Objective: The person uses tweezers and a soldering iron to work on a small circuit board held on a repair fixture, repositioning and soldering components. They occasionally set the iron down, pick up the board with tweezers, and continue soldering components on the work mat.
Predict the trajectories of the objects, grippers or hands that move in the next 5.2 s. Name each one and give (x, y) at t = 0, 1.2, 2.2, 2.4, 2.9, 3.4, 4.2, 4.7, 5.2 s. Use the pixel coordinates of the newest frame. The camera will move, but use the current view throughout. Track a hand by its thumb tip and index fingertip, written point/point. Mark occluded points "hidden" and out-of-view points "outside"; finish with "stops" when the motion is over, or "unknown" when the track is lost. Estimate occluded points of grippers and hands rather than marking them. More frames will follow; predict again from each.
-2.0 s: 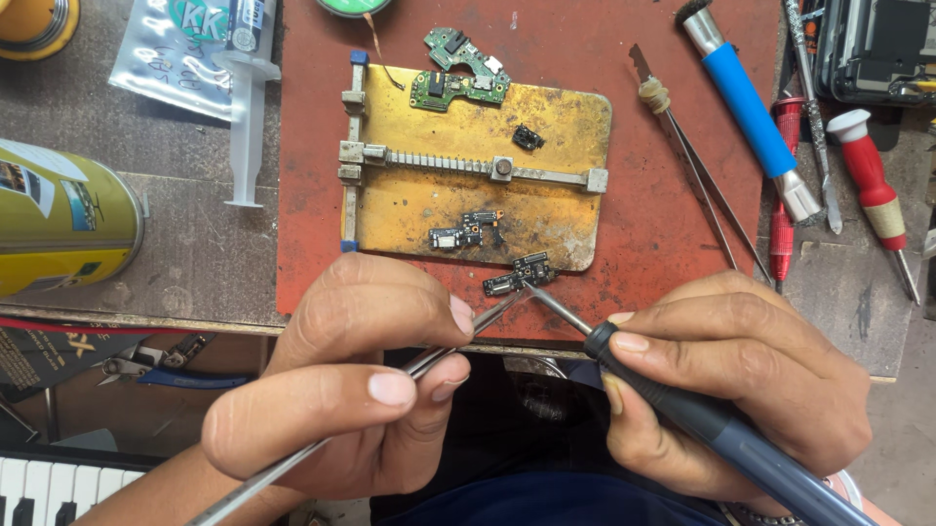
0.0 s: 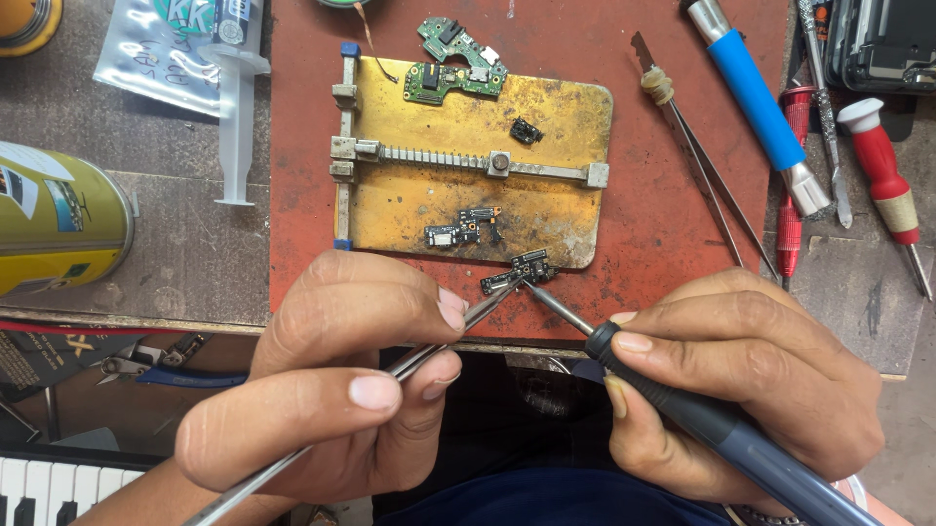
soldering iron with black and blue-gray handle: (720, 427) (717, 426) (717, 425) (717, 425) (716, 424) (716, 426) (718, 426) (719, 426) (740, 431)
left hand: (449, 358)/(356, 376) (448, 362)/(361, 376) (447, 356)/(363, 381) (446, 355)/(362, 379) (446, 355)/(362, 378) (445, 362)/(356, 382) (451, 362)/(359, 384) (445, 361)/(357, 382) (433, 363)/(331, 388)
right hand: (605, 374)/(631, 334) (603, 376)/(634, 332) (603, 374)/(633, 333) (602, 374)/(632, 333) (599, 379)/(631, 332) (601, 378)/(636, 334) (601, 376)/(635, 331) (605, 374)/(637, 328) (626, 369)/(659, 330)

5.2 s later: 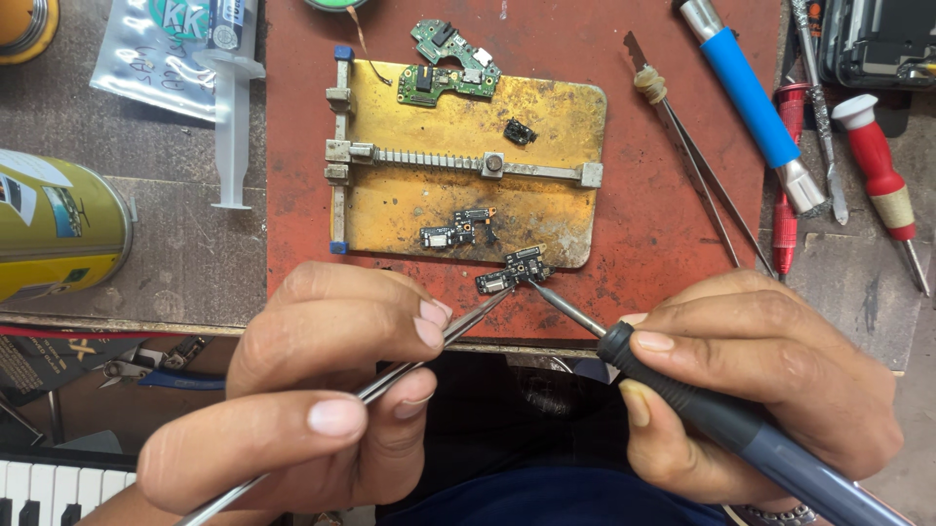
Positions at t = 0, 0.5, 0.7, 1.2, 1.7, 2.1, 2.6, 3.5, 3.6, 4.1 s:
soldering iron with black and blue-gray handle: (737, 428) (808, 405) (798, 386) (734, 329) (729, 317) stops
long silver tweezers: (351, 405) (322, 376) (317, 343) outside outside outside outside outside outside outside
left hand: (429, 364)/(326, 389) (408, 337)/(313, 355) (402, 315)/(309, 319) outside outside outside outside outside outside outside
right hand: (624, 368)/(655, 328) (641, 320)/(669, 277) (623, 300)/(644, 261) (598, 282)/(612, 240) (597, 277)/(606, 239) (595, 269)/(604, 228) stops

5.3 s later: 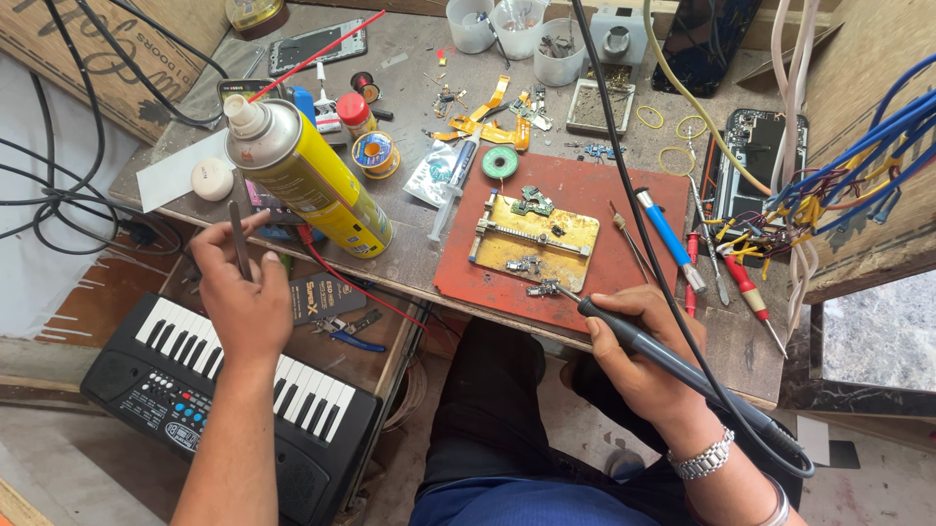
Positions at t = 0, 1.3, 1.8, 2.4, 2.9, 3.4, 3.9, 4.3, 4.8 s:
soldering iron with black and blue-gray handle: (668, 362) (685, 366) (678, 362) (694, 379) (677, 349) (664, 361) (645, 386) stops
long silver tweezers: (240, 244) (343, 293) (196, 200) (389, 287) (446, 324) (477, 331) stops
left hand: (268, 252)/(239, 225) (350, 316)/(348, 298) (220, 219)/(222, 213) (398, 308)/(417, 293) (474, 332)/(468, 311) (477, 345)/(463, 316) (486, 346)/(469, 315) stops
right hand: (594, 320)/(603, 298) (604, 321)/(613, 300) (606, 321)/(617, 299) (611, 328)/(620, 309) (624, 329)/(635, 294) (628, 361)/(639, 326) (612, 374)/(623, 344) stops

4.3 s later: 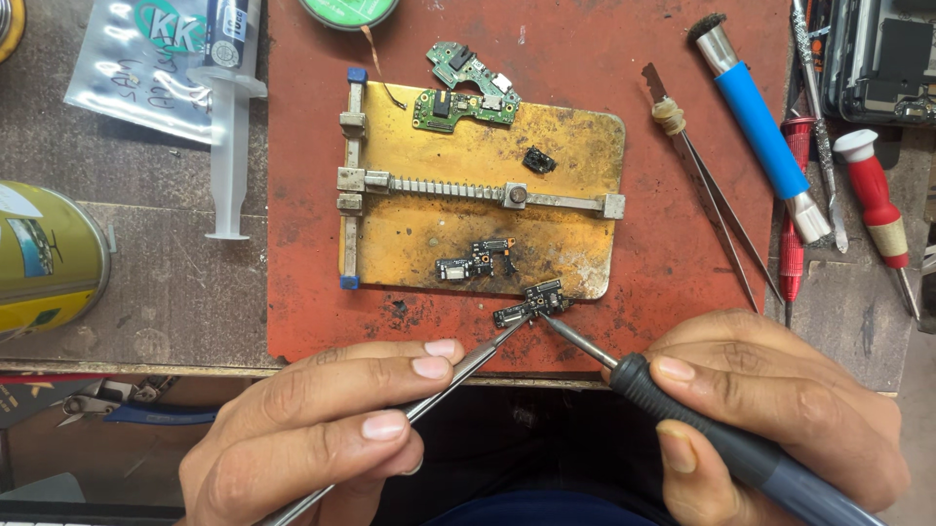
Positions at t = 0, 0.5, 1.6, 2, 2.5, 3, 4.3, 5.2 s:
right hand: (664, 406)/(683, 356) (654, 406)/(676, 360) (641, 409)/(664, 364) (648, 409)/(667, 363) (644, 413)/(662, 362) stops

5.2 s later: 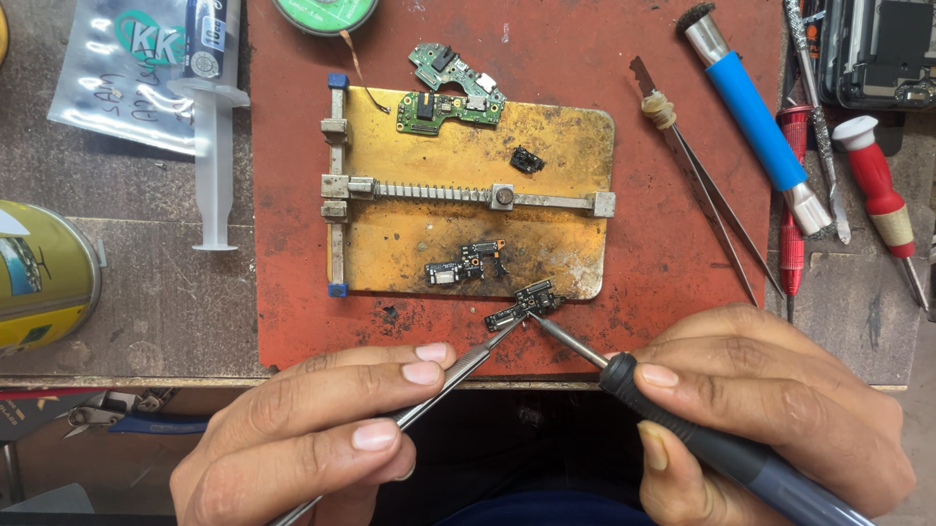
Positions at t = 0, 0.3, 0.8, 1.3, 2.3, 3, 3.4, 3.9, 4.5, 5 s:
soldering iron with black and blue-gray handle: (737, 457) (738, 458) (737, 460) (737, 461) (738, 461) (771, 458) (767, 456) stops
left hand: (409, 429)/(375, 410) (409, 431)/(375, 413) (410, 432)/(372, 411) (411, 426)/(370, 414) (408, 440)/(372, 411) (413, 450)/(358, 429) (411, 444)/(356, 423) (408, 439)/(357, 426) (416, 455)/(359, 435) (418, 461)/(360, 433)
right hand: (636, 412)/(656, 363) (637, 411)/(657, 361) (634, 410)/(657, 364) (636, 412)/(656, 363) (636, 410)/(661, 365) (672, 417)/(691, 360) (672, 416)/(691, 356) (664, 413)/(685, 354) (669, 411)/(683, 361) (669, 408)/(683, 362)

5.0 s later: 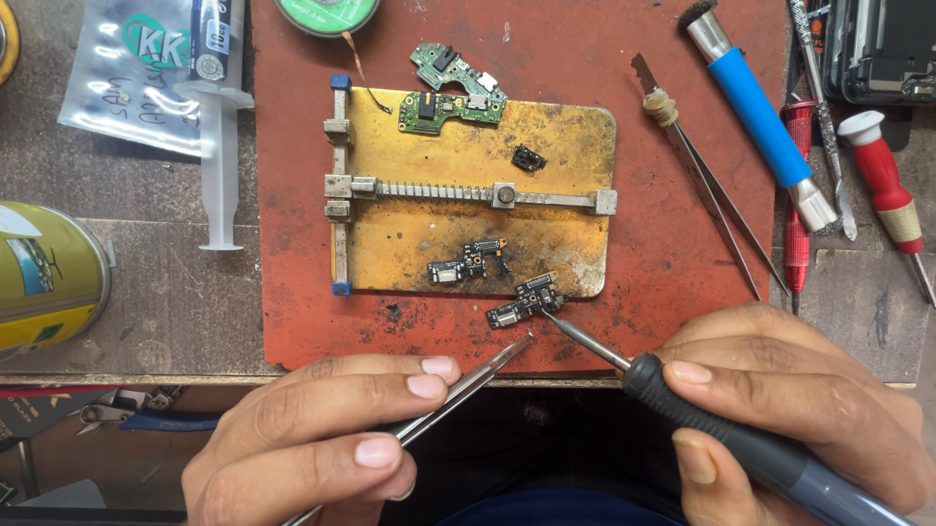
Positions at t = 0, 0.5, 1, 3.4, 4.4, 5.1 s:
long silver tweezers: (407, 431) (407, 430) (398, 431) (352, 408) (753, 397) (729, 424)
left hand: (423, 455)/(365, 428) (427, 443)/(369, 426) (414, 431)/(367, 426) (409, 406)/(376, 369) (513, 408)/(504, 334) (509, 406)/(503, 343)
right hand: (673, 403)/(687, 357) (667, 405)/(686, 357) (667, 413)/(689, 352) outside (649, 371)/(690, 337) (629, 397)/(638, 356)

